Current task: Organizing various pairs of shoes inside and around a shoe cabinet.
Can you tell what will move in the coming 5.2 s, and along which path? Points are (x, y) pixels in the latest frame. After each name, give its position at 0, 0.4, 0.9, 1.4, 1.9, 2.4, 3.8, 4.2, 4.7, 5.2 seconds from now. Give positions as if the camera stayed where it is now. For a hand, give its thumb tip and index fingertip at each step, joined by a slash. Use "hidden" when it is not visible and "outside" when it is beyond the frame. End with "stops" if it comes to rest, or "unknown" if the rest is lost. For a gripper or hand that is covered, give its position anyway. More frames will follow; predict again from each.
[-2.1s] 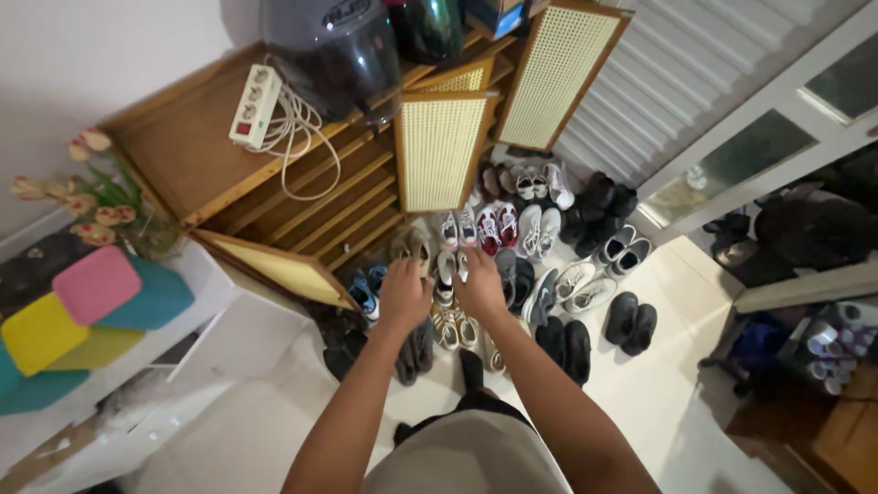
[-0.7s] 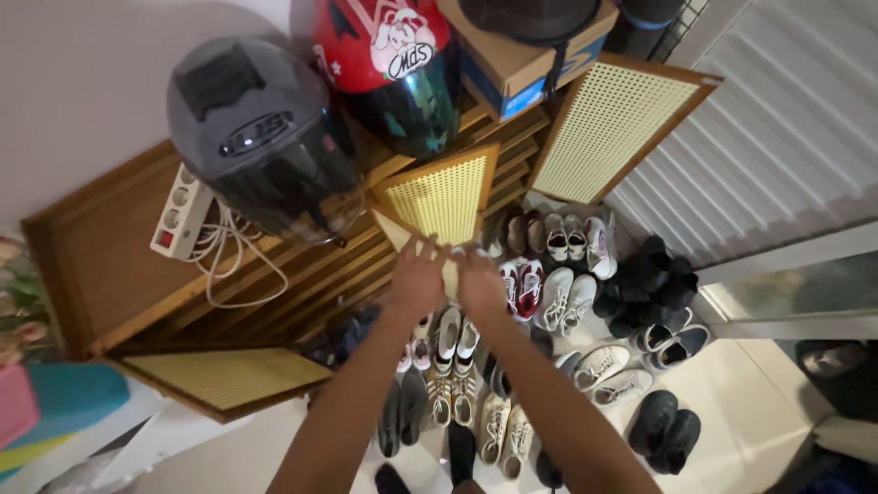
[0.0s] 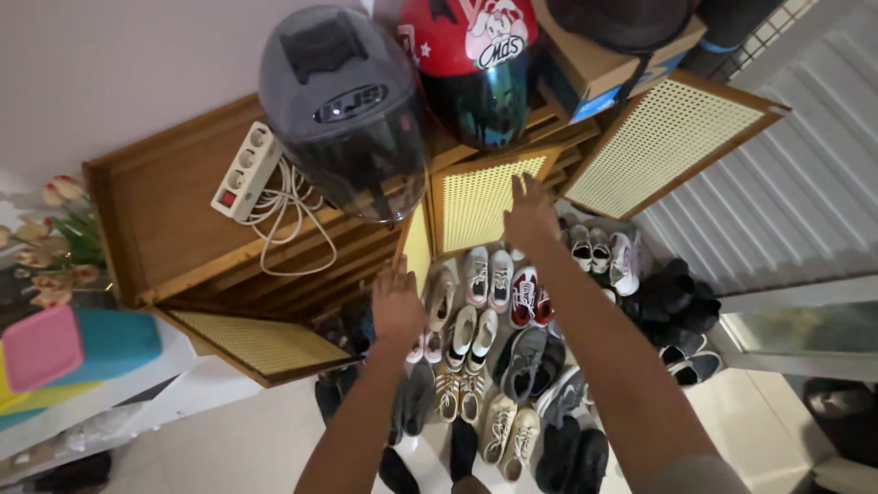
wooden cabinet door with cane panel: (417, 247) (420, 254) (409, 266) (414, 261) (404, 309) stops
wooden cabinet door with cane panel: (487, 202) (487, 212) (462, 228) (439, 236) (444, 277) stops
left hand: (416, 301)/(409, 274) (418, 303)/(414, 283) (473, 294)/(473, 246) (437, 334)/(448, 293) (432, 410)/(434, 370) outside outside outside outside (637, 474)/(636, 458)
right hand: (504, 214)/(517, 176) (522, 207)/(525, 167) (494, 268)/(496, 227) (449, 341)/(452, 311) (468, 432)/(482, 399) outside outside outside outside outside/(712, 466)

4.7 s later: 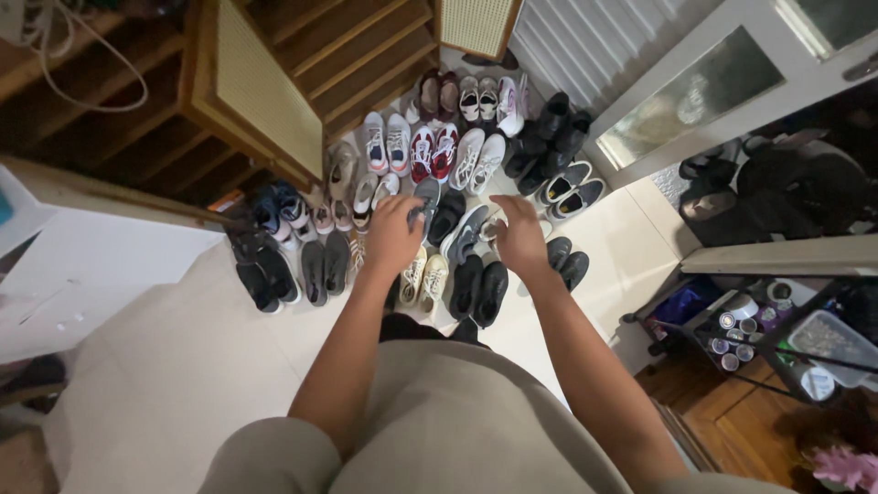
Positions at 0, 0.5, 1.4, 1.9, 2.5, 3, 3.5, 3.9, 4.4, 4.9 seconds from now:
left hand: (421, 217)/(419, 204) (391, 161)/(389, 150) (374, 103)/(373, 87) (362, 70)/(358, 52) (399, 24)/(394, 10) (424, 21)/(419, 4) (396, 37)/(393, 21) (394, 60)/(391, 42) (418, 48)/(412, 31) (419, 89)/(414, 73)
right hand: (499, 224)/(493, 199) (456, 172)/(443, 142) (413, 112)/(407, 80) (407, 84)/(412, 53) (437, 29)/(442, 2) (455, 36)/(454, 11) (441, 54)/(445, 32) (435, 64)/(439, 40) (437, 61)/(440, 40) (436, 78)/(436, 64)

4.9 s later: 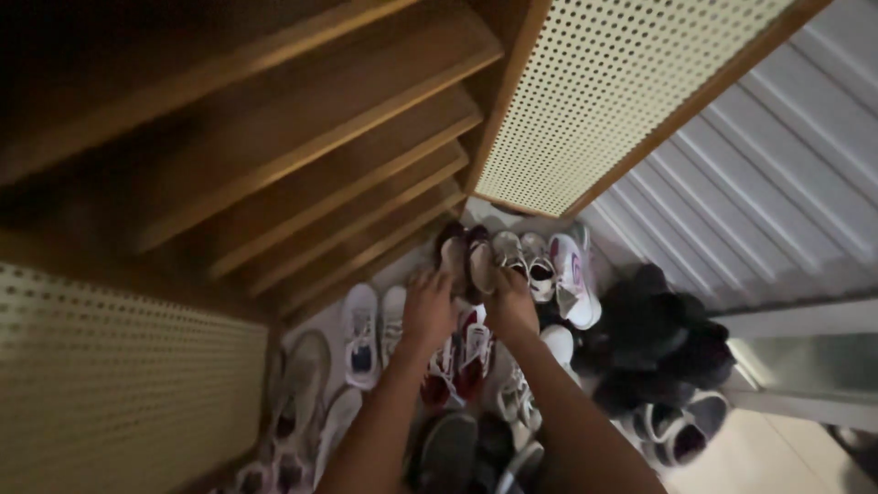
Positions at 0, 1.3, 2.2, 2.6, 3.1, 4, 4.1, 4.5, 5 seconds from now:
maroon flat shoe: (480, 261) (480, 256) (472, 230) (466, 234) (503, 143) outside outside outside outside
left hand: (455, 302)/(448, 274) (442, 306)/(443, 290) (467, 288)/(461, 251) (477, 301)/(456, 253) (487, 230)/(487, 177) (499, 52)/outside (482, 56)/outside (456, 87)/(465, 26) (454, 108)/(460, 43)
right hand: (489, 289)/(490, 266) (476, 300)/(477, 280) (467, 268)/(477, 248) (458, 273)/(474, 253) (497, 229)/(523, 201) outside outside outside outside

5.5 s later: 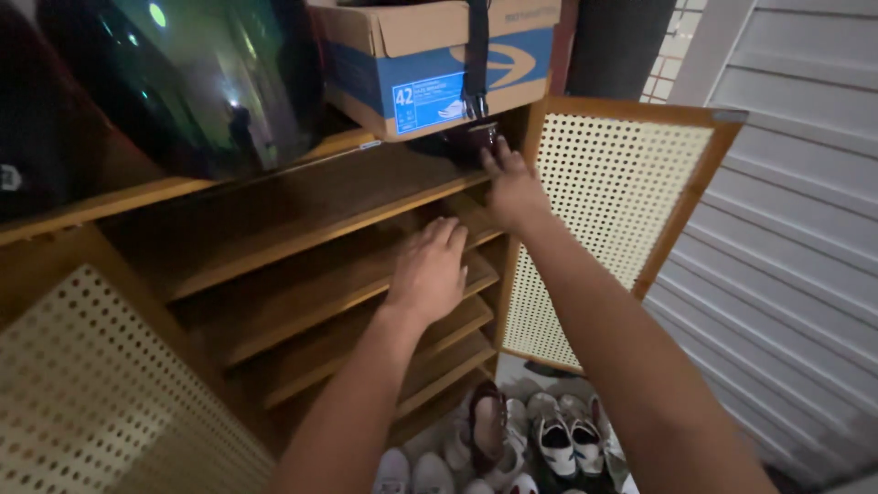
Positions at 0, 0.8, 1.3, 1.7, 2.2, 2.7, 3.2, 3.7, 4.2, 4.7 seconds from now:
maroon flat shoe: (487, 425) (487, 425) (480, 407) (485, 409) (482, 409) (478, 399) (473, 361) (490, 289) (434, 177) (428, 152)
left hand: (461, 267)/(458, 225) (482, 408)/(476, 387) (475, 475)/(469, 446) (467, 488)/(466, 457) (479, 480)/(472, 446) (486, 444)/(465, 403) (493, 411)/(450, 353) (484, 345)/(471, 291) (454, 249)/(425, 173) (455, 235)/(426, 163)
right hand: (484, 199)/(483, 147) (500, 387)/(501, 362) (489, 459)/(487, 428) (486, 458)/(492, 418) (480, 449)/(487, 430) (466, 408)/(482, 391) (468, 395)/(487, 364) (485, 346)/(512, 318) (445, 213)/(458, 178) (441, 185)/(438, 156)

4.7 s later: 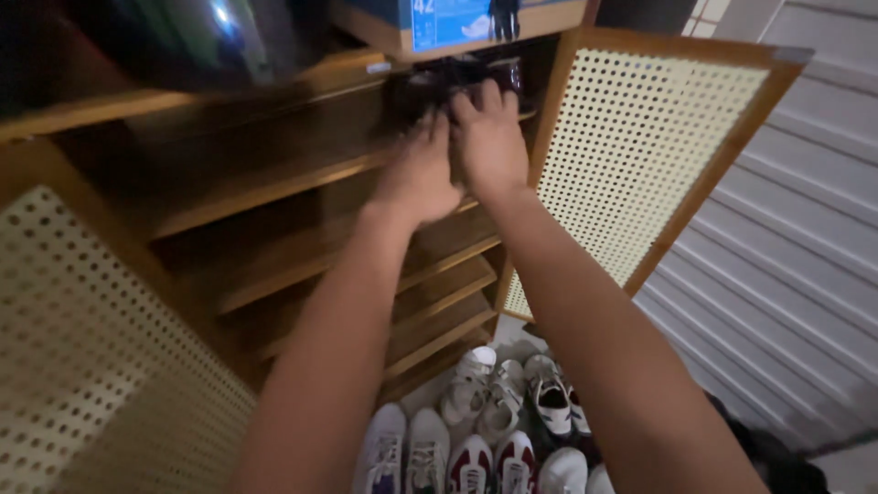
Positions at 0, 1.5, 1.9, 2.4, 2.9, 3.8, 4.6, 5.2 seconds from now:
small white sneaker with navy trim: (576, 405) (576, 405) (576, 405) (576, 405) (576, 405) (589, 362) (591, 360) (540, 439)
left hand: (468, 183)/(439, 103) (459, 152)/(449, 115) (504, 324)/(501, 295) (508, 431)/(509, 418) (490, 439)/(491, 425) (504, 430)/(508, 418) (510, 427)/(513, 411) (491, 431)/(494, 394)
right hand: (455, 129)/(453, 95) (479, 204)/(491, 154) (533, 321)/(540, 291) (514, 430)/(510, 414) (551, 425)/(555, 412) (578, 420)/(583, 387) (565, 383)/(563, 360) (514, 415)/(510, 401)

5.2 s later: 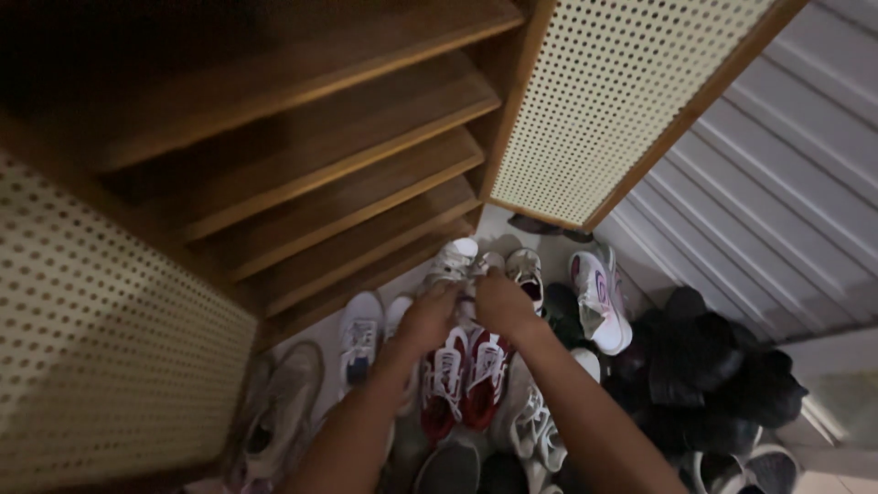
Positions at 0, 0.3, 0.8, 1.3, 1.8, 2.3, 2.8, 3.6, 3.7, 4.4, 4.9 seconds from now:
small white sneaker with navy trim: (469, 299) (449, 305) (409, 291) (389, 272) (387, 223) (397, 30) outside outside outside outside outside
left hand: (458, 315)/(463, 281) (449, 321)/(460, 293) (420, 303)/(415, 285) (399, 281)/(396, 259) (424, 250)/(389, 204) (452, 122)/(389, 27) (399, 31)/outside outside outside (390, 1)/outside (387, 35)/outside
right hand: (482, 302)/(480, 289) (476, 318)/(457, 298) (429, 300)/(435, 271) (395, 288)/(422, 247) (413, 262)/(439, 216) (439, 133)/(487, 76) (386, 8)/outside outside outside (396, 19)/outside (412, 102)/(422, 17)

